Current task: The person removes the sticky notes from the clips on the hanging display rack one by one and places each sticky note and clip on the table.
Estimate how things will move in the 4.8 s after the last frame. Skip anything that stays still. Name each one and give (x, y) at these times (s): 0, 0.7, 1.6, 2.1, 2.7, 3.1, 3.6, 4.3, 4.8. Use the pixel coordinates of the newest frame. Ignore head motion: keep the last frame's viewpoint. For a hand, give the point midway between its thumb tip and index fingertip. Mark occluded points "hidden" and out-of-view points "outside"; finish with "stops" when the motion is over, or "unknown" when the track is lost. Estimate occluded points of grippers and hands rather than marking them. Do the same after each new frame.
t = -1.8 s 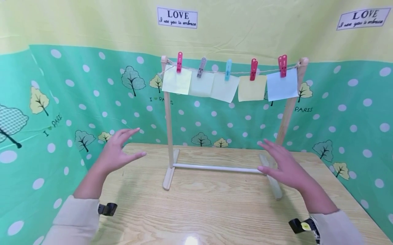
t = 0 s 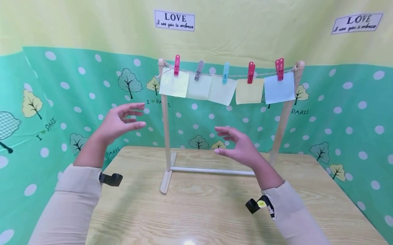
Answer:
left hand: (142, 114) (147, 99) (152, 76) (153, 64) (160, 59) (170, 59) (175, 60) (176, 58) (170, 50)
right hand: (213, 140) (198, 129) (186, 108) (183, 103) (180, 99) (180, 96) (179, 95) (180, 95) (183, 98)

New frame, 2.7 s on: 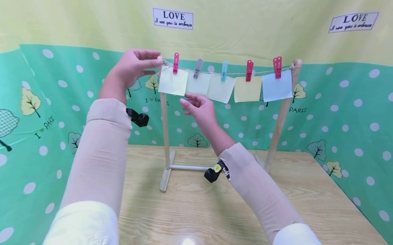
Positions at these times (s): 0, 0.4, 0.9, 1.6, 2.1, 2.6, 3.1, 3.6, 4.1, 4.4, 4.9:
red plastic clothespin: (176, 63) (176, 63) (176, 63) (175, 65) (172, 58) (165, 51) (158, 59) (164, 71) (165, 87) (165, 99) (161, 117)
pale green sticky note: (173, 81) (173, 81) (173, 81) (174, 82) (176, 85) (178, 90) (182, 97) (186, 108) (195, 117) (203, 122) (218, 129)
left hand: (159, 58) (169, 57) (174, 59) (175, 56) (169, 48) (159, 41) (150, 50) (159, 65) (160, 82) (159, 94) (154, 113)
right hand: (179, 97) (179, 94) (178, 93) (179, 93) (182, 97) (185, 102) (189, 108) (194, 118) (204, 127) (212, 132) (228, 138)

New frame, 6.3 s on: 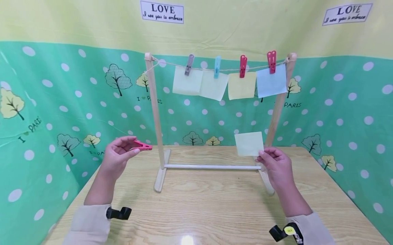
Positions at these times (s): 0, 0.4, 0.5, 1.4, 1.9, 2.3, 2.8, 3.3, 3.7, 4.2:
red plastic clothespin: (143, 146) (142, 152) (141, 153) (134, 162) (133, 163) (133, 166) (135, 169) (138, 170) (141, 170) (142, 169)
pale green sticky note: (249, 144) (258, 147) (260, 147) (283, 155) (293, 158) (294, 161) (290, 164) (289, 168) (286, 169) (285, 172)
left hand: (134, 145) (132, 152) (132, 153) (125, 162) (125, 166) (125, 168) (127, 171) (131, 171) (134, 171) (135, 170)
right hand: (260, 152) (269, 155) (272, 156) (297, 164) (306, 164) (307, 167) (303, 169) (300, 172) (298, 174) (298, 177)

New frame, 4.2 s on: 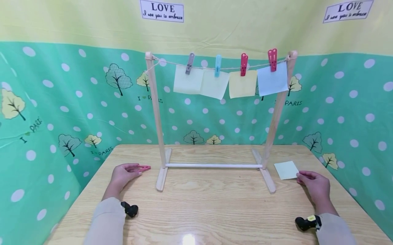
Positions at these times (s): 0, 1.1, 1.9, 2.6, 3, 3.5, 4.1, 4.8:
left hand: (136, 170) (134, 169) (134, 172) (132, 170) (133, 171) (132, 168) (130, 163) (133, 153)
right hand: (299, 175) (300, 177) (296, 181) (296, 181) (296, 180) (297, 177) (297, 169) (295, 158)

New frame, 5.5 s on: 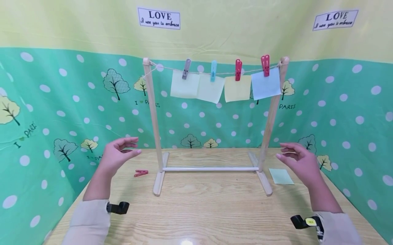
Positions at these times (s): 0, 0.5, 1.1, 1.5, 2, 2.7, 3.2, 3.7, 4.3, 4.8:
left hand: (135, 145) (142, 139) (150, 130) (154, 124) (159, 114) (165, 100) (168, 89) (173, 74) (182, 61) (185, 57)
right hand: (278, 151) (271, 145) (260, 139) (253, 135) (239, 131) (223, 123) (213, 117) (201, 110) (194, 105) (187, 104)

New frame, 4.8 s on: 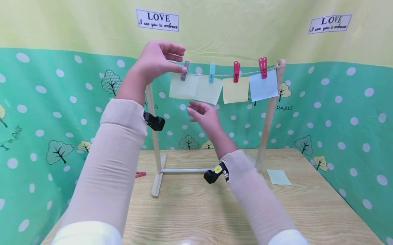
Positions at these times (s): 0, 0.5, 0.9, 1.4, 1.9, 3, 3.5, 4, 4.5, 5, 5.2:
gray plastic clothespin: (185, 71) (185, 71) (185, 72) (184, 72) (181, 67) (179, 66) (178, 64) (176, 68) (174, 84) (170, 101) (168, 112)
pale green sticky note: (183, 86) (183, 86) (184, 88) (184, 88) (183, 96) (190, 115) (194, 117) (205, 121) (214, 126) (222, 131) (227, 134)
left hand: (184, 58) (186, 60) (186, 63) (184, 62) (179, 57) (173, 57) (171, 56) (168, 62) (167, 79) (163, 96) (161, 108)
right hand: (185, 105) (181, 101) (183, 100) (184, 100) (182, 104) (196, 125) (199, 128) (210, 131) (221, 136) (230, 140) (235, 142)

